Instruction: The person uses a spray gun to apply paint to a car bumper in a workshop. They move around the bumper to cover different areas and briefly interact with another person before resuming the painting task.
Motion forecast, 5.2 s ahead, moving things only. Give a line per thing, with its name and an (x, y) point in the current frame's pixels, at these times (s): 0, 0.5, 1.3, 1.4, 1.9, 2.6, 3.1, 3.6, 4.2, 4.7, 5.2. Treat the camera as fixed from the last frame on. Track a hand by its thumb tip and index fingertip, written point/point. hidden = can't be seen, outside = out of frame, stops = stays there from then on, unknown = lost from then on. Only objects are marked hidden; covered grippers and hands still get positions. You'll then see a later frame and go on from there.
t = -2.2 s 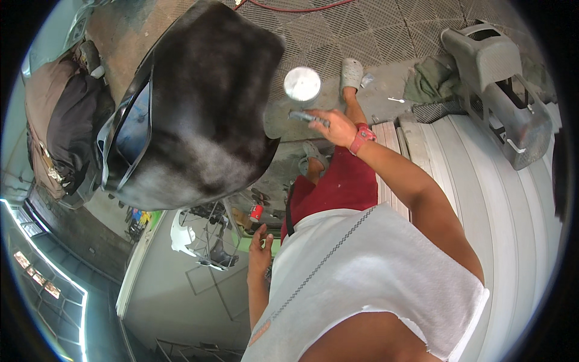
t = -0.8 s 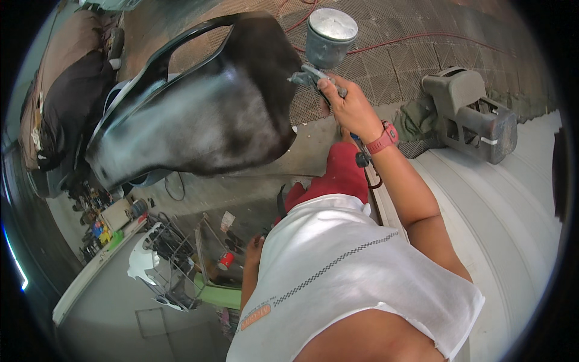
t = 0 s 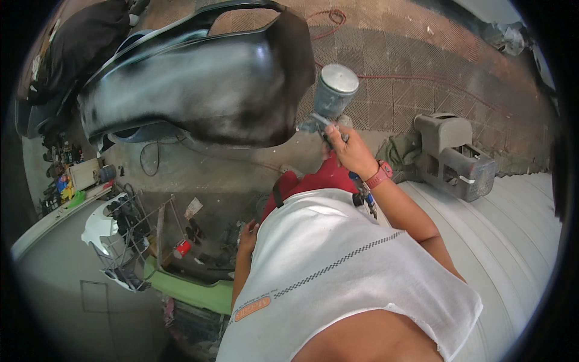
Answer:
paint spray gun with metal cup: (327, 109) (291, 143) (337, 148) (322, 145) (277, 137) (229, 135) (336, 87) (274, 70) (340, 102) (340, 110) (343, 111)
left hand: (257, 225)/(253, 220) (246, 238)/(244, 235) (234, 233)/(232, 230) (234, 233)/(232, 230) (235, 229)/(233, 226) (236, 225)/(236, 221) (241, 232)/(240, 229) (232, 224)/(231, 220) (229, 233)/(227, 229) (223, 214)/(221, 210) (231, 206)/(227, 202)
right hand: (328, 126)/(326, 127) (282, 161)/(284, 159) (321, 159)/(320, 161) (307, 159)/(308, 159) (270, 155)/(274, 153) (225, 150)/(237, 155) (322, 90)/(321, 107) (274, 78)/(276, 96) (334, 114)/(326, 118) (332, 134)/(330, 132) (336, 129)/(337, 125)

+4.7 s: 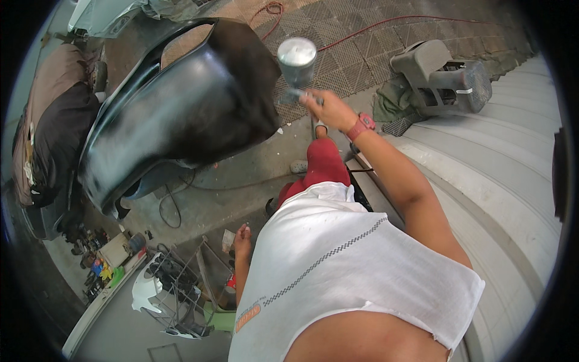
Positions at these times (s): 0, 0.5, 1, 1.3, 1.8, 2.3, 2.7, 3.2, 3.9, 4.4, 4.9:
paint spray gun with metal cup: (298, 76) (307, 79) (301, 70) (285, 65) (276, 57) (131, 67) (87, 113) (70, 158) (67, 189) (69, 185) (77, 163)
left hand: (247, 228)/(244, 226) (249, 216)/(246, 215) (252, 206)/(247, 204) (253, 206)/(249, 206) (246, 222)/(244, 219) (248, 260)/(254, 258) (229, 244)/(234, 244) (197, 241)/(203, 240) (172, 251)/(175, 249) (178, 244)/(180, 246) (153, 231)/(157, 230)
right hand: (300, 99)/(301, 100) (308, 97)/(309, 95) (300, 86)/(303, 87) (288, 81)/(284, 86) (264, 85)/(267, 81) (115, 76)/(143, 77) (83, 120)/(102, 120) (67, 163)/(83, 158) (68, 196)/(76, 192) (70, 192)/(81, 189) (75, 165)/(91, 160)

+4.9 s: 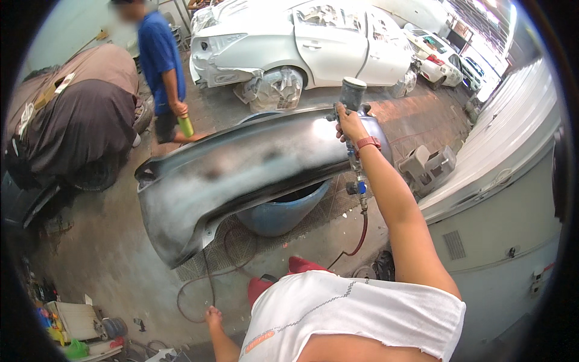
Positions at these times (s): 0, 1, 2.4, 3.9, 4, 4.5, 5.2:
paint spray gun with metal cup: (349, 103) (347, 117) (286, 135) (261, 150) (243, 149) (149, 198) (299, 148)
left hand: (211, 305)/(213, 306) (236, 301)/(235, 302) (225, 321)/(227, 322) (233, 313)/(233, 314) (229, 313)/(231, 314) (225, 332)/(230, 334) (214, 314)/(217, 316)
right hand: (337, 103)/(335, 119) (341, 123)/(337, 136) (276, 147)/(280, 158) (259, 162)/(262, 172) (241, 166)/(245, 176) (142, 217)/(155, 216) (292, 163)/(294, 172)

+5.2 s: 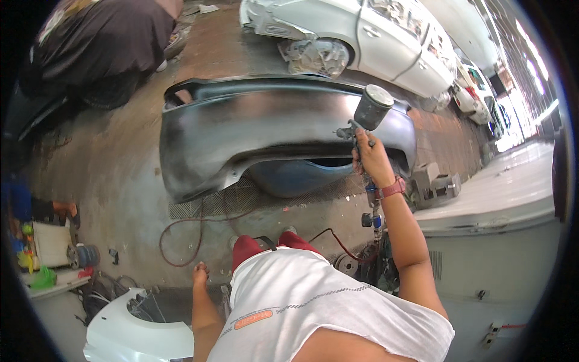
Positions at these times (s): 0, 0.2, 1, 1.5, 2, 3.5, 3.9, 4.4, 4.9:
paint spray gun with metal cup: (366, 119) (410, 128) (447, 154) (369, 130) (211, 130) (441, 156) (447, 175) (406, 166) (301, 159)
left hand: (201, 261)/(202, 263) (211, 258)/(213, 263) (234, 273)/(231, 275) (223, 261)/(221, 263) (206, 279)/(209, 282) (234, 263)/(231, 264) (241, 264)/(235, 265) (244, 261)/(239, 262) (225, 272)/(222, 273)
right hand: (358, 130)/(351, 138) (404, 135)/(394, 146) (437, 149)/(431, 158) (363, 142)/(354, 149) (200, 156)/(211, 156) (436, 157)/(428, 169) (440, 171)/(432, 180) (396, 177)/(389, 180) (292, 185)/(290, 178)

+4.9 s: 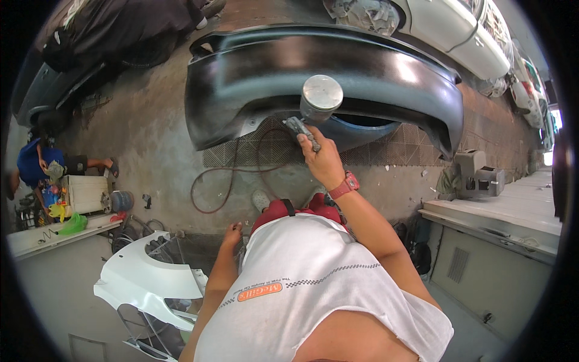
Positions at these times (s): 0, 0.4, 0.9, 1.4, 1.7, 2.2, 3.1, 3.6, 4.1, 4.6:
paint spray gun with metal cup: (315, 110) (257, 123) (224, 128) (215, 110) (184, 136) (274, 123) (273, 142) (398, 138) (452, 166) (463, 176)
left hand: (240, 222)/(239, 224) (225, 221)/(227, 224) (218, 216)/(220, 217) (221, 219)/(223, 221) (214, 213)/(217, 214) (218, 222)/(220, 225) (215, 221)/(217, 224) (221, 212)/(221, 215) (236, 215)/(233, 215) (244, 209)/(241, 208)
right hand: (300, 137)/(302, 130) (247, 150)/(252, 143) (216, 155)/(226, 150) (203, 138)/(217, 129) (178, 158)/(191, 152) (252, 147)/(262, 140) (260, 167)/(267, 159) (378, 148)/(376, 149) (440, 164)/(430, 167) (454, 171)/(444, 171)

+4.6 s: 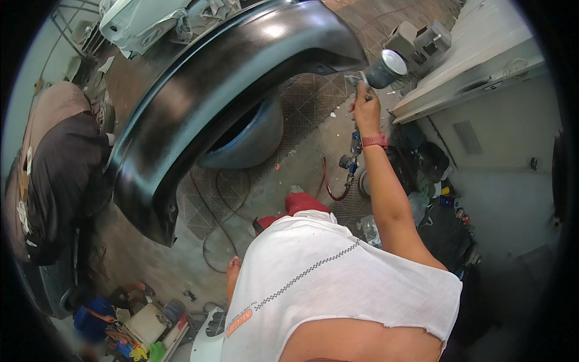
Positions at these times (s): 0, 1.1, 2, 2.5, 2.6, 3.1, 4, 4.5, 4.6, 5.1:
paint spray gun with metal cup: (377, 76) (357, 37) (120, 139) (101, 122) (92, 139) (97, 102) (83, 161) (96, 206) (98, 203) (94, 204)
left hand: (238, 256)/(238, 256) (246, 249)/(246, 249) (243, 273)/(247, 272) (209, 287)/(214, 285) (209, 285)/(213, 283) (221, 271)/(228, 271) (165, 264)/(170, 264) (149, 269)/(153, 269) (152, 269)/(156, 268) (153, 274)/(156, 274)
right hand: (360, 82)/(354, 91) (346, 47)/(342, 69) (120, 148)/(136, 151) (99, 135)/(118, 133) (90, 150)/(107, 149) (95, 114)/(114, 112) (88, 174)/(100, 174) (98, 221)/(105, 214) stops

